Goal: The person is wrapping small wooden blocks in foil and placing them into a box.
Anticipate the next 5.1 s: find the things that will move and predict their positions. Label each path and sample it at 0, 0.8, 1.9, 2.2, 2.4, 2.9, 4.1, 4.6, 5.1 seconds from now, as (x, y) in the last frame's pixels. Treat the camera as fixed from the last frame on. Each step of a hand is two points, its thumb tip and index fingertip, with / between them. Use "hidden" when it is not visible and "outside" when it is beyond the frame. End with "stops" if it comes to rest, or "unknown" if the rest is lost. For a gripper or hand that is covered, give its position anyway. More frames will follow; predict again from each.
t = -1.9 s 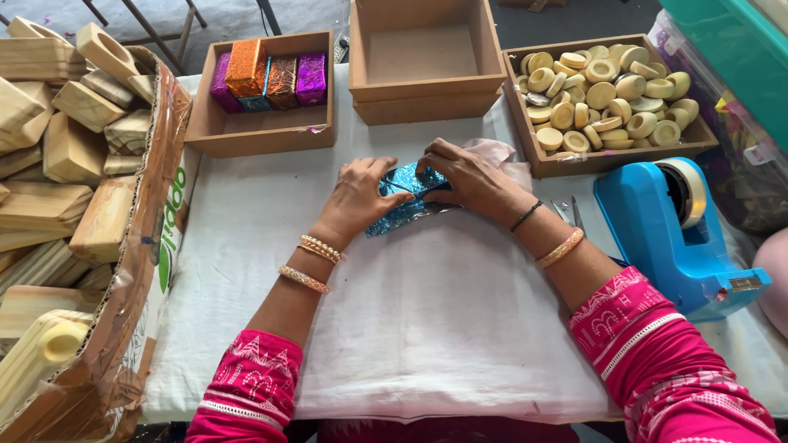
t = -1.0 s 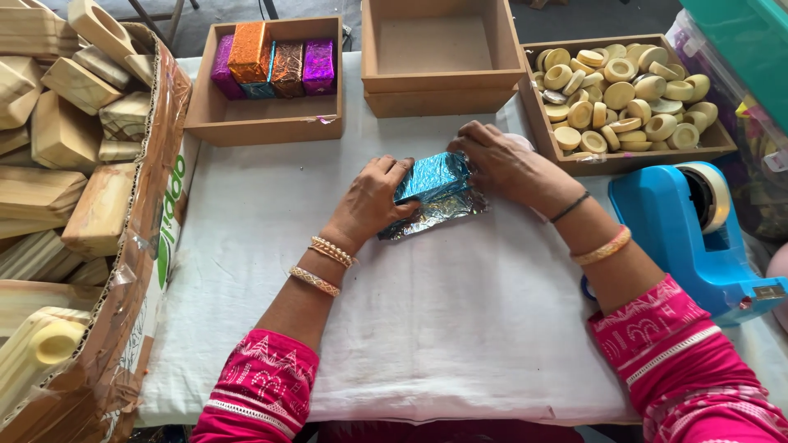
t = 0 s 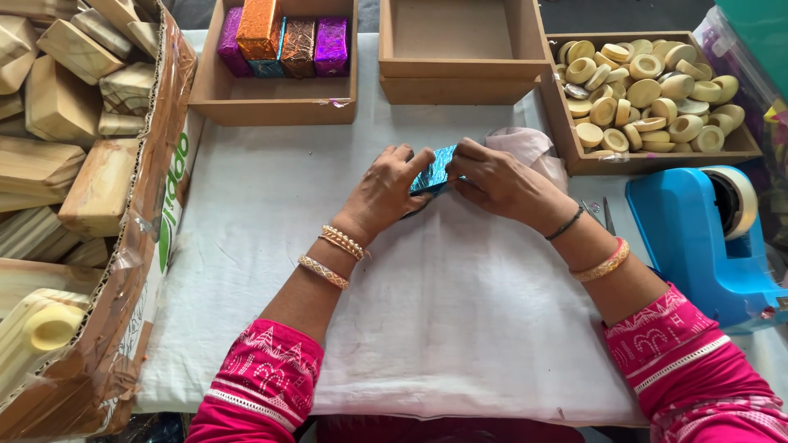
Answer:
wooden block in blue foil: (433, 172) (436, 171) (436, 168) (440, 172) (443, 169) (448, 182) (435, 185) (448, 179) (449, 180)
left hand: (428, 196)/(430, 155) (427, 190)/(431, 169) (425, 184)/(426, 174) (426, 183)/(430, 170) (425, 185)/(433, 170) (430, 194)/(427, 176) (390, 179)/(386, 173) (431, 200)/(443, 159) (424, 200)/(441, 161)
right hand: (454, 189)/(450, 176) (461, 196)/(456, 182) (448, 176)/(453, 166) (455, 174)/(457, 153) (461, 170)/(463, 153) (471, 172)/(470, 144) (457, 195)/(450, 146) (464, 192)/(452, 143) (491, 165)/(473, 133)

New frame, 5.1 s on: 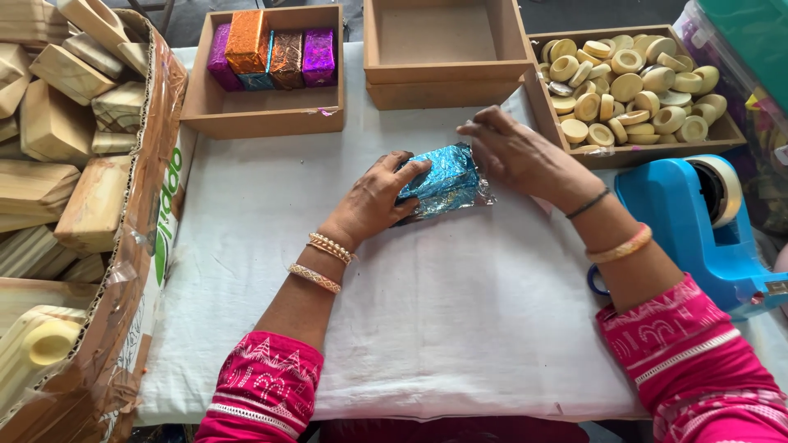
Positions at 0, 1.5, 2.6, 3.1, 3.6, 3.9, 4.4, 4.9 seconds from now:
wooden block in blue foil: (438, 181) (428, 172) (422, 172) (423, 171) (427, 170) (429, 170) (439, 167) (445, 165)
left hand: (415, 202)/(429, 162) (416, 202)/(432, 160) (412, 200)/(433, 161) (430, 198)/(434, 164) (437, 185)/(430, 170) (443, 183)/(429, 171) (438, 179)/(430, 168) (437, 178)/(431, 168)
right hand: (478, 164)/(458, 133) (445, 212)/(438, 200) (438, 186)/(438, 176) (435, 176)/(444, 165) (436, 178)/(444, 162) (439, 176)/(443, 160) (471, 175)/(469, 154) (478, 147)/(465, 142)

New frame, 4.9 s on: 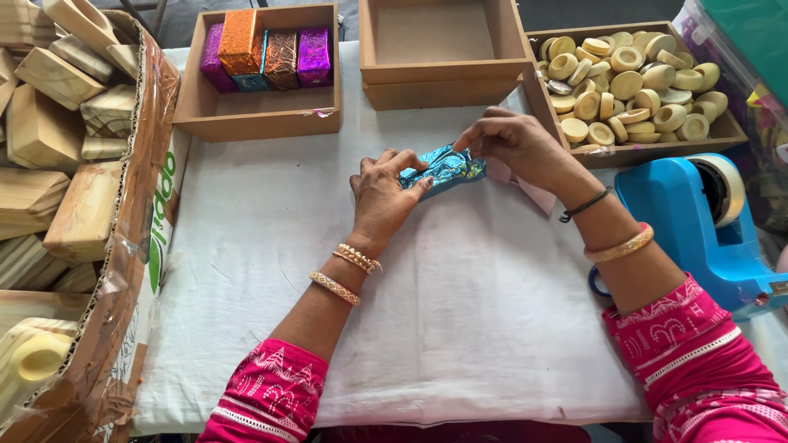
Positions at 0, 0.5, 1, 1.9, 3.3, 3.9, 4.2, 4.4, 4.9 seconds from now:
wooden block in blue foil: (440, 170) (427, 173) (423, 173) (436, 172) (446, 119) (445, 121) (430, 145) (425, 158) (421, 166)
left hand: (432, 183)/(425, 172) (433, 182)/(425, 172) (430, 183)/(424, 171) (430, 183)/(424, 172) (443, 178)/(403, 152) (406, 176)/(394, 182) (414, 168)/(394, 134) (425, 172)/(407, 130) (415, 161)/(407, 136)
right hand: (472, 151)/(460, 147) (446, 169)/(444, 170) (437, 177)/(442, 171) (448, 158)/(449, 146) (459, 101)/(462, 90) (457, 101)/(466, 80) (432, 144)/(430, 95) (427, 169)/(417, 114) (433, 171)/(421, 135)

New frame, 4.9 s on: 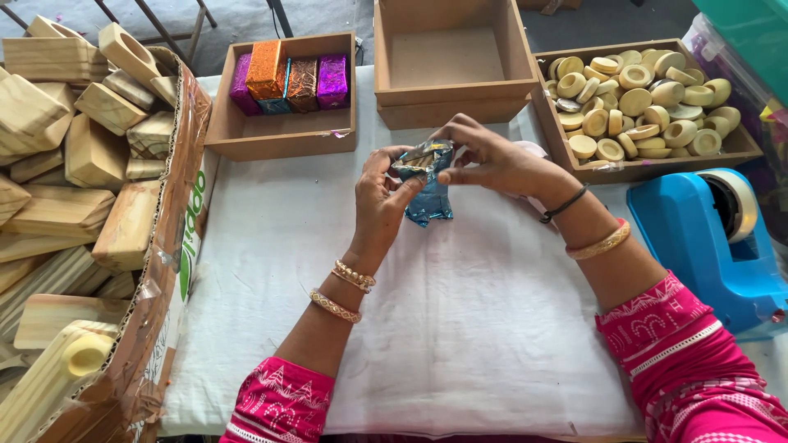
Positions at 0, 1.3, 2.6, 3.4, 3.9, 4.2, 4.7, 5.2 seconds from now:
blue-handled scissors: (607, 238) (607, 238) (607, 238) (607, 238) (607, 238) (607, 238) (607, 238) (596, 263)
left hand: (421, 177)/(414, 153) (426, 165)/(408, 145) (396, 162)/(390, 152) (407, 172)/(377, 141) (415, 172)/(405, 151) (417, 177)/(412, 166) (417, 177)/(387, 151) (407, 173)/(381, 152)
right hand: (439, 186)/(427, 151) (434, 167)/(440, 133) (417, 174)/(419, 153) (422, 171)/(411, 144) (429, 170)/(412, 135) (428, 168)/(415, 139) (478, 124)/(476, 110) (599, 294)/(604, 266)

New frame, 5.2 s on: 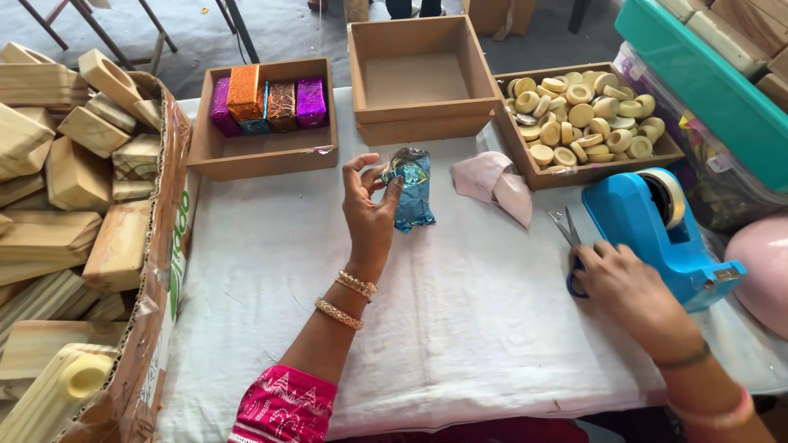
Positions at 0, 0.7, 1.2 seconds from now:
blue-handled scissors: (575, 250) (566, 284) (563, 285)
right hand: (576, 280)/(578, 255) (575, 314)/(573, 258) (577, 319)/(564, 261)

